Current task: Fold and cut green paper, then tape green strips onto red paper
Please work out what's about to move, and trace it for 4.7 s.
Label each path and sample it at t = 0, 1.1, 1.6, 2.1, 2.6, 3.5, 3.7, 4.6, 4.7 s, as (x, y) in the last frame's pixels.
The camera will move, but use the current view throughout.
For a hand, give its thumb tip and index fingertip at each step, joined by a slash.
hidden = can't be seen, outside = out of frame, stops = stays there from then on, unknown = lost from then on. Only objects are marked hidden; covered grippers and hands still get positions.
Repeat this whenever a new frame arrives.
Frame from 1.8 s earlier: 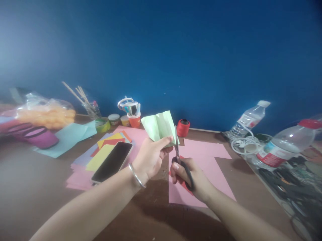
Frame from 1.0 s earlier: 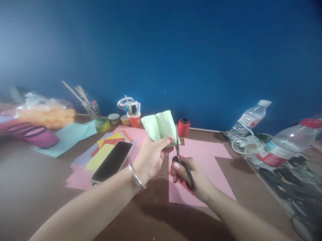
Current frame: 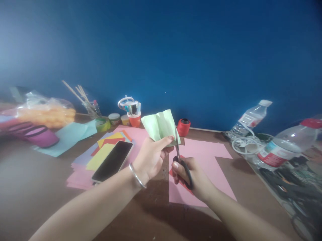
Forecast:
left hand: (174, 137)/(173, 132) (174, 137)/(174, 132) (173, 136)/(174, 131) (173, 136)/(173, 130) (169, 131)/(170, 130) (172, 133)/(173, 127) stops

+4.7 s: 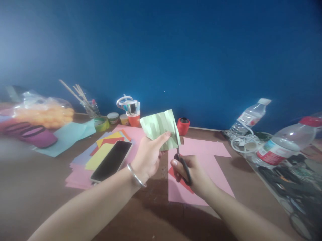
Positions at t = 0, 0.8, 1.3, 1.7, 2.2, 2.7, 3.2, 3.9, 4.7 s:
creased light green paper: (160, 127) (161, 129) (171, 160) (172, 161) (172, 161) (172, 161) (172, 161) (183, 172) (180, 172)
black-handled scissors: (179, 156) (200, 165) stops
left hand: (171, 132)/(172, 129) (169, 134)/(170, 130) (180, 165)/(180, 163) (180, 166)/(179, 165) (180, 166)/(178, 165) (181, 166)/(179, 165) (181, 167)/(179, 165) (173, 157)/(167, 146) (175, 158)/(173, 155)
right hand: (170, 159)/(178, 178) (212, 173)/(208, 164) (179, 168)/(179, 172) (181, 169)/(183, 174) (181, 169)/(184, 175) (181, 169)/(185, 175) (181, 170)/(186, 177) (190, 172)/(192, 175) (211, 169)/(206, 164)

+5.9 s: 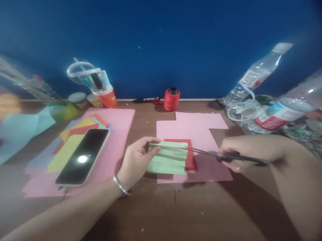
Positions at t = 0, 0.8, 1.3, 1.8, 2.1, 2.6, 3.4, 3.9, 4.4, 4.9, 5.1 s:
creased light green paper: (169, 158) (168, 163) (169, 164) (171, 165) (171, 167) (172, 170) (172, 170) (173, 170) (173, 171) (171, 157) (171, 146)
black-handled scissors: (217, 156) (204, 160) (198, 160) (195, 160) (195, 161) (195, 163) (196, 163) (195, 163) (195, 163) (193, 159) (186, 145)
left hand: (158, 147)/(158, 143) (161, 147)/(155, 139) (161, 149)/(156, 141) (163, 149)/(157, 141) (164, 150)/(158, 141) (165, 151)/(159, 141) (165, 151)/(159, 141) (166, 152)/(159, 142) (166, 151)/(159, 142) (154, 142)/(157, 136) (139, 136)/(157, 135)
right hand: (226, 170)/(237, 170) (213, 175)/(220, 171) (206, 176)/(220, 174) (200, 178)/(213, 172) (199, 178)/(217, 174) (200, 178)/(215, 173) (201, 178)/(217, 174) (200, 176)/(208, 174) (199, 177)/(212, 172) (196, 170)/(207, 172) (189, 161)/(194, 171)

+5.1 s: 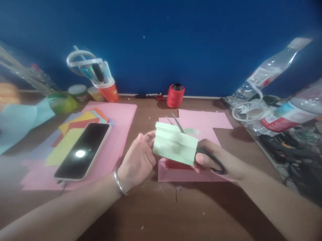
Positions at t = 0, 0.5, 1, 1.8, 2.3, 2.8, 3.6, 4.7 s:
creased light green paper: (175, 144) (170, 142) (155, 139) (156, 142) stops
black-handled scissors: (192, 143) (190, 145) (178, 160) stops
left hand: (142, 131)/(160, 132) (168, 161)/(173, 154) (162, 146)/(165, 138) (163, 149)/(166, 145) (163, 149)/(166, 141) (163, 149)/(166, 139) stops
right hand: (195, 160)/(197, 171) (185, 161)/(182, 174) (171, 174)/(184, 176) (172, 176)/(177, 179) (173, 175)/(178, 178) (173, 174)/(175, 178) (173, 173)/(179, 179) (172, 171)/(179, 180)

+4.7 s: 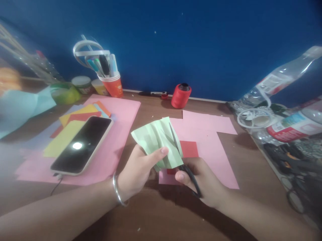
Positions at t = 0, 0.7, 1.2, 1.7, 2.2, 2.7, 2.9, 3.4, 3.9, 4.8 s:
creased light green paper: (158, 141) (160, 144) (161, 144) (161, 144) (161, 145) (161, 145) (161, 145) (165, 149) stops
left hand: (167, 148)/(170, 137) (169, 150)/(172, 144) (169, 150)/(173, 140) (168, 152)/(172, 141) (168, 152)/(171, 140) (168, 151)/(171, 140) (169, 152)/(172, 141) (172, 156)/(177, 149) (166, 150)/(173, 146) (166, 150)/(172, 146)
right hand: (175, 174)/(180, 183) (175, 175)/(173, 181) (174, 175)/(177, 182) (171, 172)/(173, 183) (172, 173)/(176, 185) (170, 173)/(178, 185) (171, 173)/(177, 185) (173, 175)/(165, 176) (169, 176)/(165, 175) (172, 176)/(170, 180)

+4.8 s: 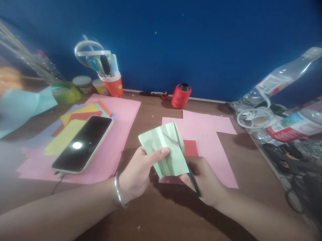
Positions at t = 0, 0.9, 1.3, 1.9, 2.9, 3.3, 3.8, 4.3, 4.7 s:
creased light green paper: (165, 147) (165, 146) (165, 147) (167, 150) (167, 150) (168, 152) stops
left hand: (166, 149)/(172, 145) (166, 149)/(172, 141) (166, 149)/(172, 141) (170, 151)/(175, 149) (170, 152)/(175, 144) (171, 153)/(176, 149) stops
right hand: (172, 175)/(170, 179) (172, 175)/(180, 182) (172, 175)/(182, 181) (170, 182)/(169, 179) (169, 184)/(169, 181) (172, 179)/(173, 181) (172, 179)/(182, 182) (172, 179)/(179, 181) (173, 178)/(172, 179)

